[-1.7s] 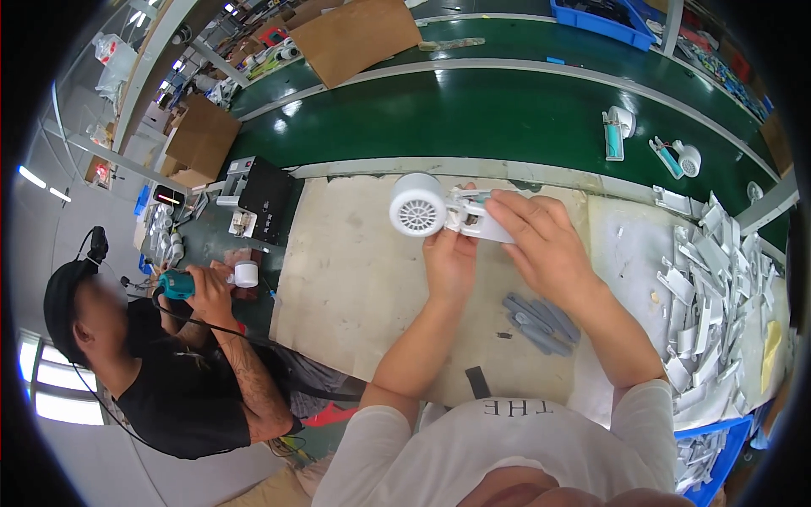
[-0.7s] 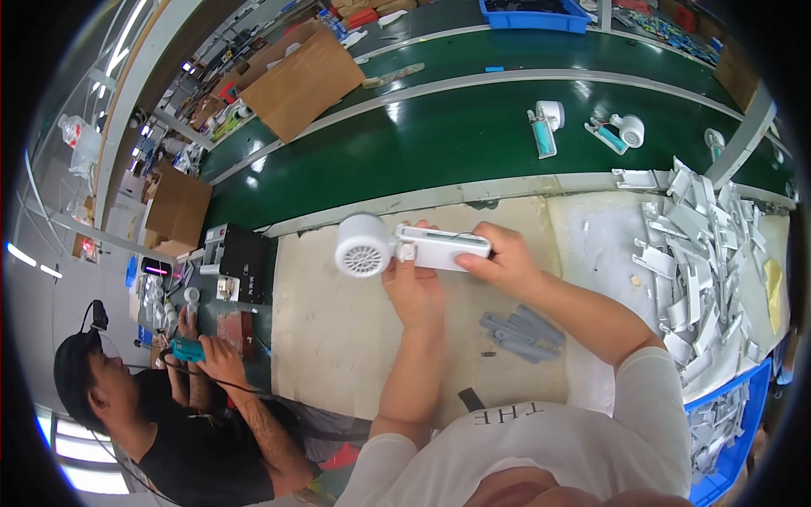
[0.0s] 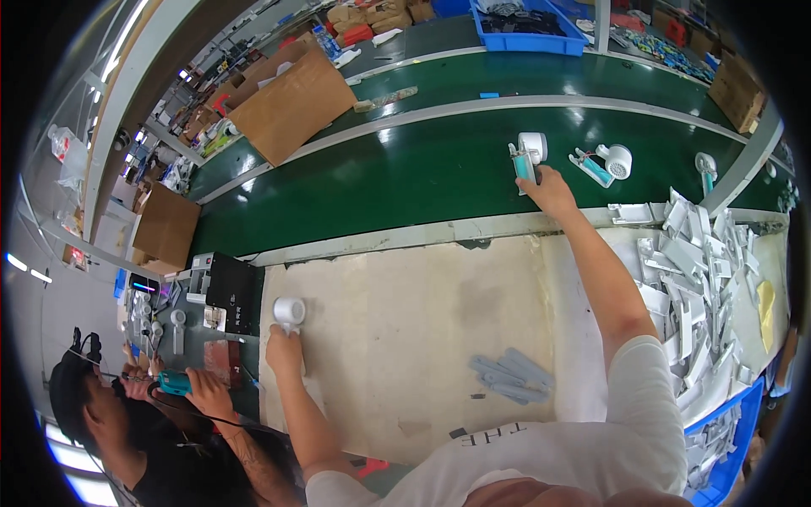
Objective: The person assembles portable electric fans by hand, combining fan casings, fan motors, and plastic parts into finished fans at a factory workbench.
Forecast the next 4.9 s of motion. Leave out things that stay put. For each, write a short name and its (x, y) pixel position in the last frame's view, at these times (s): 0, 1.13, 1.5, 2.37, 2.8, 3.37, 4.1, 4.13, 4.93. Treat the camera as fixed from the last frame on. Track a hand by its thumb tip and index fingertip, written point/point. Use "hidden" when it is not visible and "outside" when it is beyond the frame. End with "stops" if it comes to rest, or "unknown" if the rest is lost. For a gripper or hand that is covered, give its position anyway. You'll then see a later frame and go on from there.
white handheld fan: (290, 324) (279, 339) (279, 339) (279, 339) (279, 339) (279, 339) hidden hidden hidden
white handheld fan: (528, 158) (462, 334) (478, 325) (501, 339) (517, 352) (470, 298) (504, 108) (518, 105) (390, 271)
white plastic handle cover: hidden hidden hidden hidden hidden hidden (530, 304) (528, 309) (439, 279)
left hand: (293, 334)/(279, 331) (436, 298)/(461, 294) (456, 316)/(470, 303) (485, 352)/(479, 330) (487, 368)/(486, 357) (467, 323)/(468, 313) (513, 141)/(514, 107) (519, 148)/(518, 111) (403, 271)/(392, 237)
right hand: (522, 181)/(537, 173) (518, 313)/(480, 295) (539, 303)/(506, 285) (534, 348)/(496, 317) (549, 348)/(527, 307) (630, 253)/(625, 237) (538, 321)/(529, 289) (540, 325)/(530, 292) (463, 291)/(437, 261)

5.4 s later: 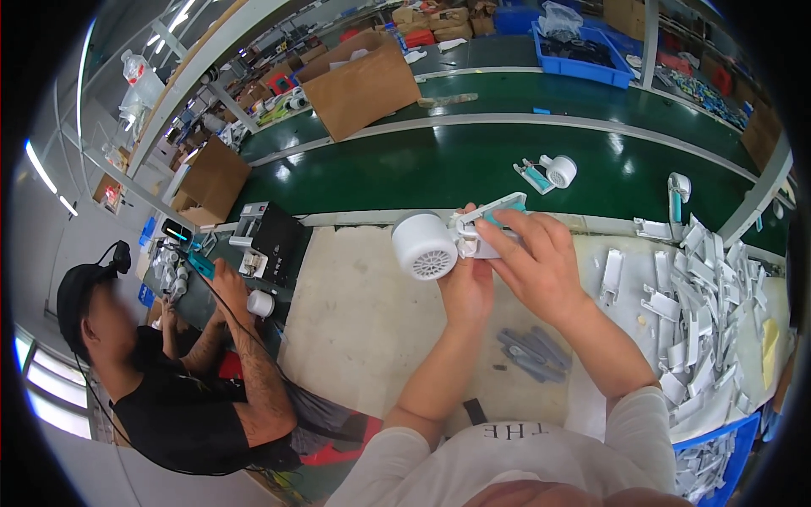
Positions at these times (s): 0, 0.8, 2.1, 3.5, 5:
white handheld fan: (456, 236) (465, 243) (457, 239) (367, 269) (339, 297)
white handheld fan: (545, 174) (545, 174) (545, 174) (545, 174) (510, 275)
white plastic handle cover: (490, 245) (501, 272) (494, 253) hidden (343, 314)
left hand: (465, 241)/(453, 212) (482, 259)/(468, 219) unknown
right hand: (503, 258)/(489, 225) (519, 282)/(504, 246) (511, 268)/(497, 218) (501, 215)/(503, 186) (583, 258)/(570, 250)

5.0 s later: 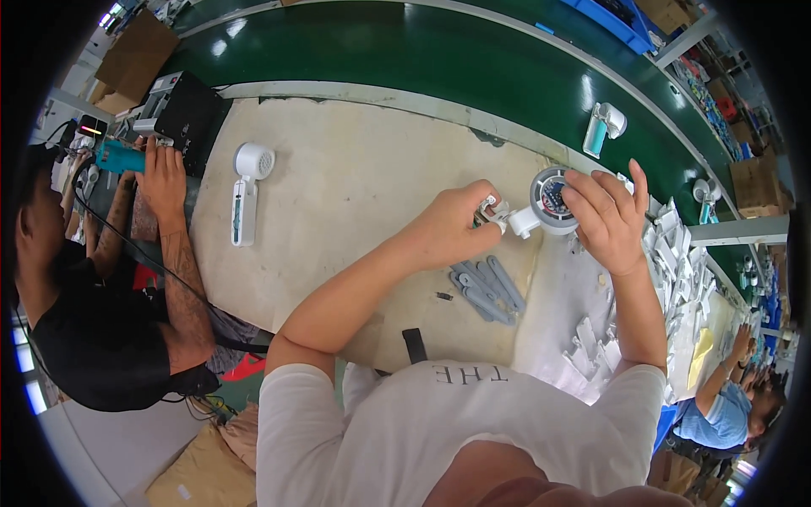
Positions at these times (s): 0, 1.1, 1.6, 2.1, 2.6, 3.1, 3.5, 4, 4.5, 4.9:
white handheld fan: (526, 213) (536, 258) (485, 190) (479, 185) (483, 199) (450, 161) (458, 170) (447, 165) (366, 141) (248, 178)
white handheld fan: (602, 129) (602, 129) (602, 129) (602, 129) (602, 129) (602, 129) (602, 129) (602, 129) (602, 129) (517, 82)
white plastic handle cover: (588, 216) (588, 216) (581, 230) (550, 198) (524, 186) (545, 167) (485, 189) (485, 185) (383, 176) (315, 197)
left hand: (494, 228)/(495, 212) (477, 270)/(481, 250) (465, 183)/(477, 185) (463, 190)/(475, 176) (466, 219)/(474, 196) (441, 169)/(445, 138) (440, 172)/(439, 141) (433, 158)/(423, 127) (365, 152)/(356, 138) (264, 194)/(244, 172)
right hand: (573, 200)/(568, 189) (535, 275)/(530, 220) (597, 231)/(579, 210) (536, 211)/(544, 157) (501, 209)/(504, 153) (516, 179)/(538, 121) (477, 202)/(483, 140) (494, 212)/(496, 179) (476, 158)/(480, 152) (488, 102)/(499, 102)

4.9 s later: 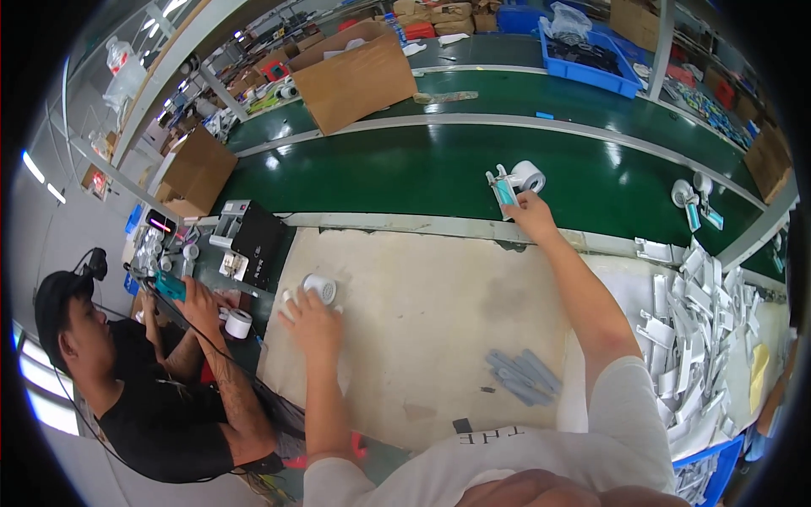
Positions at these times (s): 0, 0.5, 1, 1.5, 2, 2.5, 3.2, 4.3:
white handheld fan: (513, 188) (451, 272) (461, 320) (461, 339) (508, 333) (561, 332) (579, 306) (493, 386)
white plastic handle cover: (367, 312) (316, 330) stops
white plastic handle cover: hidden hidden hidden hidden hidden hidden (640, 321) (489, 282)
left hand: (326, 308)/(309, 289) (464, 264)/(486, 259) (470, 282)/(493, 282) (474, 295)/(490, 294) (509, 336)/(510, 321) (505, 344)/(506, 321) (492, 286)/(505, 279) (470, 276)/(464, 246)
right hand: (503, 207)/(515, 203) (496, 311)/(502, 293) (549, 308)/(545, 237) (553, 309)/(552, 271) (580, 311)/(564, 290) (549, 343)/(537, 288) (646, 338)/(644, 311) (498, 289)/(487, 257)

